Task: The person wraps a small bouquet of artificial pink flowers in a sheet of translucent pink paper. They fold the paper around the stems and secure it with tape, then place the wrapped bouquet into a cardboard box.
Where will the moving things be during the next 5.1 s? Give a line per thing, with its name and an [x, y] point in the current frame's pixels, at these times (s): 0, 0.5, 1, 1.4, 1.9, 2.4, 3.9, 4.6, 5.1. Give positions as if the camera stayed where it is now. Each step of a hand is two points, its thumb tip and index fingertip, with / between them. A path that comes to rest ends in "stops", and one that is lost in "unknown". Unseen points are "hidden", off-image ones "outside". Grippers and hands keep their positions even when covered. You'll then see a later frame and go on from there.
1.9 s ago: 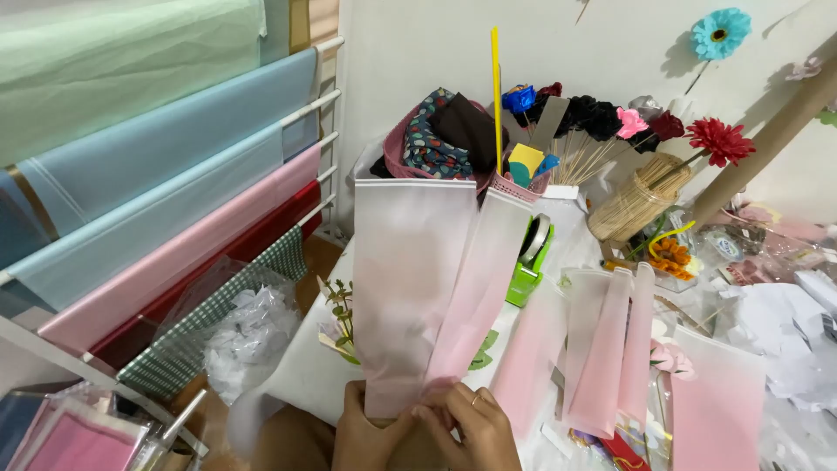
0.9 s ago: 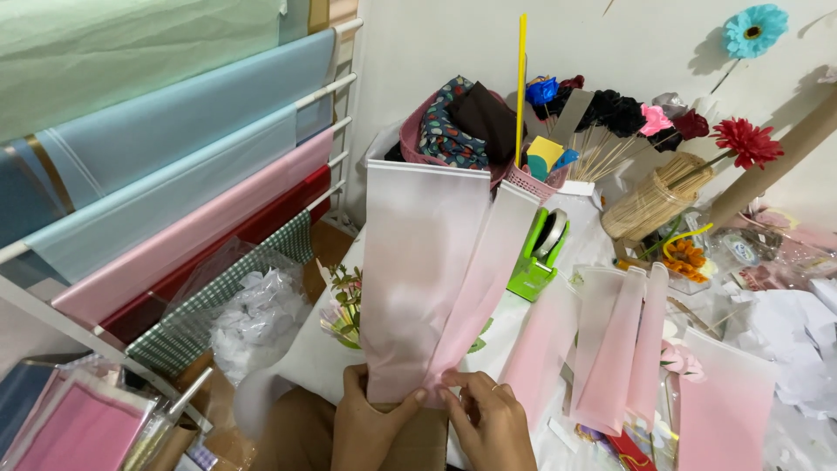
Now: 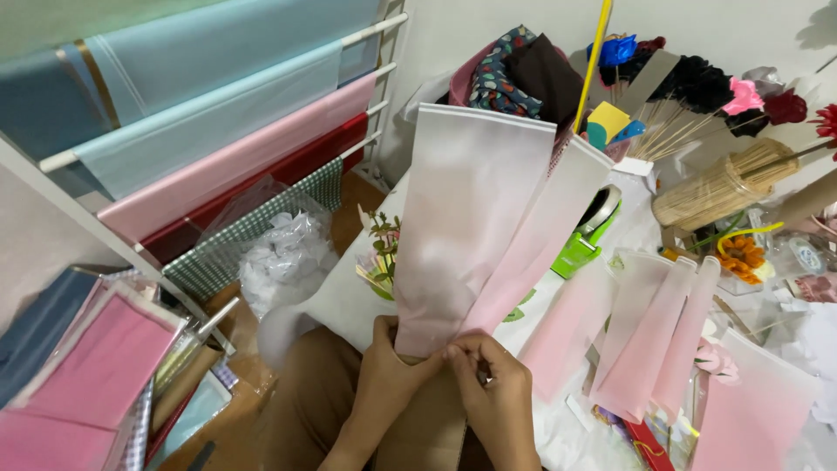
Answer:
pink flower bouquet on cardboard base: [429, 412] [429, 414] [433, 414] [441, 412] [443, 407] [445, 393] [462, 309] [466, 326] [454, 358]
translucent pink wrapping sheet: [481, 229] [491, 228] [497, 227] [513, 239] [497, 236] [445, 206] [436, 156] [398, 193] [553, 237]
left hand: [453, 352]/[413, 328] [449, 352]/[411, 334] [460, 350]/[417, 330] [465, 361]/[417, 330] [457, 356]/[430, 327] [428, 339]/[439, 305] [447, 341]/[430, 309] [438, 328]/[439, 326] [447, 350]/[440, 306]
right hand: [453, 351]/[453, 362] [438, 341]/[458, 357] [457, 349]/[469, 357] [468, 350]/[505, 370] [483, 353]/[513, 377] [486, 402]/[505, 354] [426, 395]/[454, 339] [477, 376]/[487, 351] [476, 392]/[483, 339]

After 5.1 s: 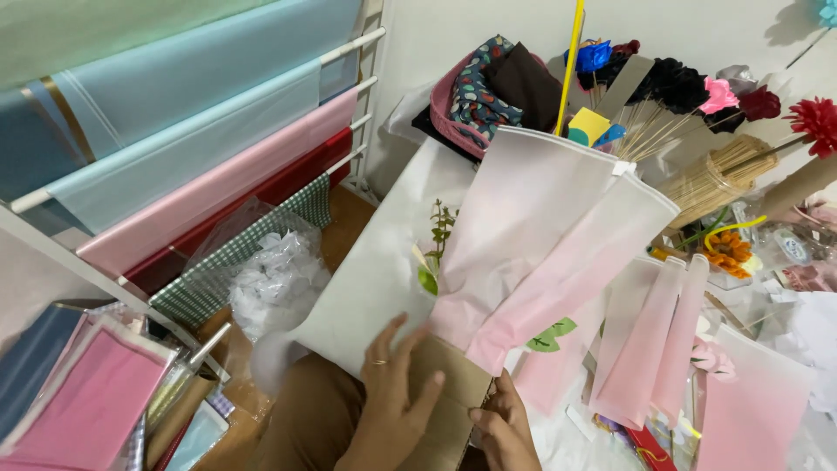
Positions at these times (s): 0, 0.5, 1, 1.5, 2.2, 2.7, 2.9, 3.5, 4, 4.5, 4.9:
pink flower bouquet on cardboard base: [447, 379] [425, 413] [397, 411] [374, 410] [366, 415] [361, 418] [361, 416] [363, 428] [359, 428] [361, 433] [362, 440]
translucent pink wrapping sheet: [539, 249] [486, 270] [534, 353] [525, 358] [509, 355] [506, 358] [506, 359] [498, 360] [500, 356] [495, 352] [492, 348]
left hand: [439, 374]/[429, 328] [422, 367]/[378, 324] [428, 419]/[392, 341] [402, 421]/[379, 336] [390, 417]/[366, 339] [387, 420]/[363, 342] [387, 422]/[362, 343] [389, 436]/[366, 342] stops
right hand: [472, 411]/[476, 355] [519, 382]/[512, 371] [605, 263]/[615, 293] [607, 293]/[602, 313] [604, 324]/[585, 303] [619, 349]/[597, 322] [615, 347]/[614, 347] [606, 323]/[621, 333] [605, 328]/[595, 292] [600, 323]/[583, 286] [601, 302]/[589, 280]

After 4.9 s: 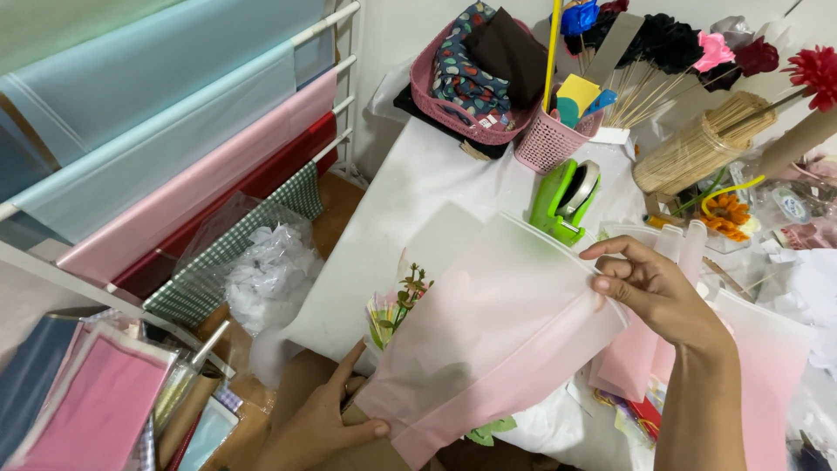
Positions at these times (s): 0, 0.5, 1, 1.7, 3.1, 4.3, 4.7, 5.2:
pink flower bouquet on cardboard base: [366, 434] [399, 397] [419, 389] [416, 395] [427, 402] [434, 428] [444, 425] [388, 427]
translucent pink wrapping sheet: [490, 334] [432, 245] [405, 220] [442, 241] [423, 237] [433, 243] [438, 234] [481, 271]
left hand: [389, 425]/[361, 338] [390, 349]/[355, 311] [379, 338]/[391, 311] [406, 353]/[383, 335] [393, 344]/[384, 335] [386, 361]/[408, 319] [402, 361]/[401, 334] [404, 378]/[373, 339]
right hand: [599, 280]/[586, 258] [651, 222]/[652, 207] [595, 210]/[599, 205] [584, 203]/[608, 197] [506, 365]/[509, 368] [474, 393]/[454, 386] [485, 362]/[477, 362] [468, 384]/[473, 397]

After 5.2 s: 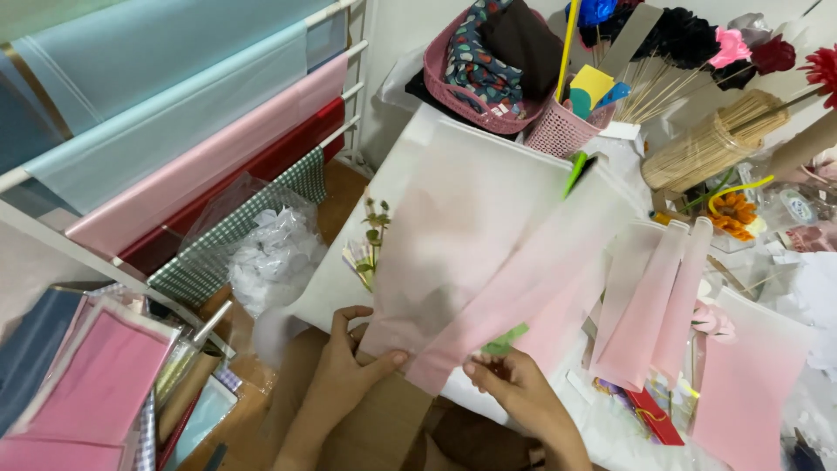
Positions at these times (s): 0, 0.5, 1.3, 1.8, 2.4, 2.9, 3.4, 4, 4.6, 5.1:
pink flower bouquet on cardboard base: [386, 403] [360, 426] [358, 427] [358, 431] [345, 419] [294, 274] [310, 284] [324, 284] [327, 291] [325, 297]
translucent pink wrapping sheet: [484, 255] [492, 353] [502, 356] [513, 364] [486, 334] [505, 205] [467, 237] [463, 227] stops
left hand: [404, 356]/[374, 318] [393, 421]/[376, 360] [391, 419]/[376, 361] [389, 431]/[380, 368] [373, 411]/[359, 354] [307, 317]/[268, 265] [337, 313]/[339, 299] [346, 350]/[330, 268] [323, 353]/[313, 252] [323, 360]/[309, 260]
right hand: [467, 366]/[470, 379] [641, 293]/[543, 294] [628, 357]/[615, 330] [624, 352]/[633, 358] [602, 311]/[605, 276] [572, 198]/[577, 193] [540, 244]/[525, 239] [486, 236]/[474, 210] [485, 232]/[472, 209] [482, 222]/[468, 215]

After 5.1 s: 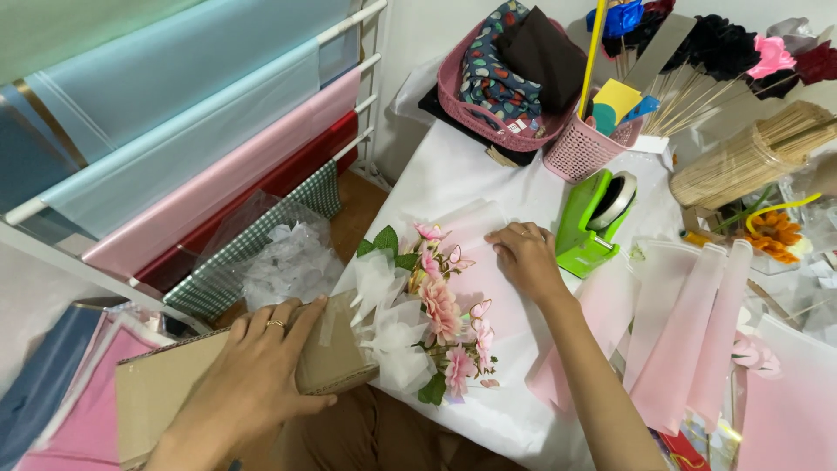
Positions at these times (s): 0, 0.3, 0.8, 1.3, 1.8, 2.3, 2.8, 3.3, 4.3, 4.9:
pink flower bouquet on cardboard base: [337, 338] [343, 346] [341, 351] [346, 359] [387, 321] [393, 334] [408, 331] [415, 332] [432, 339] [437, 343]
translucent pink wrapping sheet: [481, 259] [487, 274] [488, 274] [493, 270] [497, 214] [485, 222] [492, 216] [478, 209] [477, 210] [472, 211]
folded pink paper piece: [674, 334] [674, 334] [674, 334] [674, 334] [674, 334] [676, 369] [538, 439] [497, 340] [503, 309] [518, 277]
left hand: [335, 405]/[320, 298] [340, 414]/[324, 307] [343, 418]/[324, 309] [346, 423]/[319, 313] [398, 383]/[348, 289] [430, 385]/[382, 301] [443, 369]/[382, 309] [459, 366]/[389, 305] [460, 366]/[413, 330] [467, 377]/[420, 332]
right hand: [501, 249]/[486, 242] [466, 260]/[490, 246] [488, 246]/[490, 242] [555, 258]/[542, 247] [696, 391]/[711, 398] [684, 446]/[674, 407] outside/[531, 470] [484, 398]/[494, 365] [493, 346]/[512, 323] [480, 351]/[511, 319]

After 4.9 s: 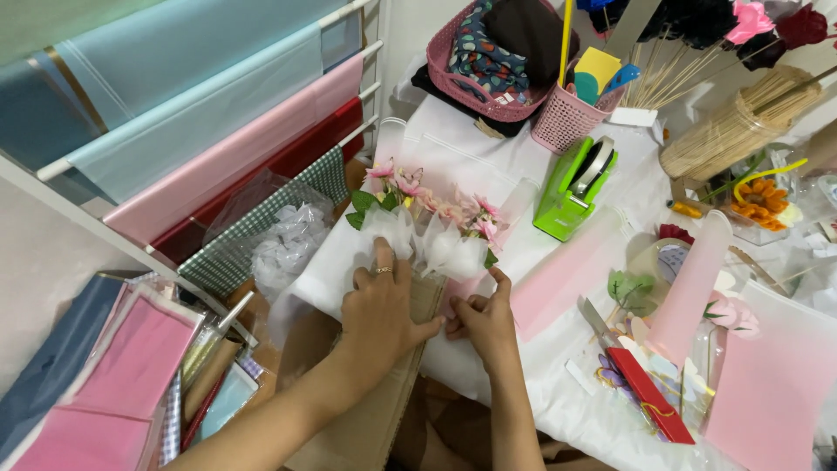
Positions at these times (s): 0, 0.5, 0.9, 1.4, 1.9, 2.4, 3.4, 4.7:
pink flower bouquet on cardboard base: [412, 288] [404, 283] [412, 279] [417, 275] [424, 280] [425, 275] stops
translucent pink wrapping sheet: [445, 164] [442, 156] [438, 153] [428, 149] stops
folded pink paper piece: [497, 235] [507, 217] [513, 205] [501, 190] [499, 186] [501, 188] [505, 186] [508, 185]
left hand: [440, 320]/[396, 276] [389, 316]/[366, 259] [396, 331]/[388, 264] [404, 333]/[396, 267] [409, 339]/[396, 268] [450, 349]/[445, 290] [448, 354]/[444, 293] [463, 387]/[441, 278]
right hand: [455, 300]/[488, 275] [458, 296]/[491, 273] [456, 293]/[487, 277] [460, 284]/[469, 275] [463, 282]/[470, 271] [467, 287]/[474, 290] [468, 280]/[460, 283] [477, 281]/[477, 292]

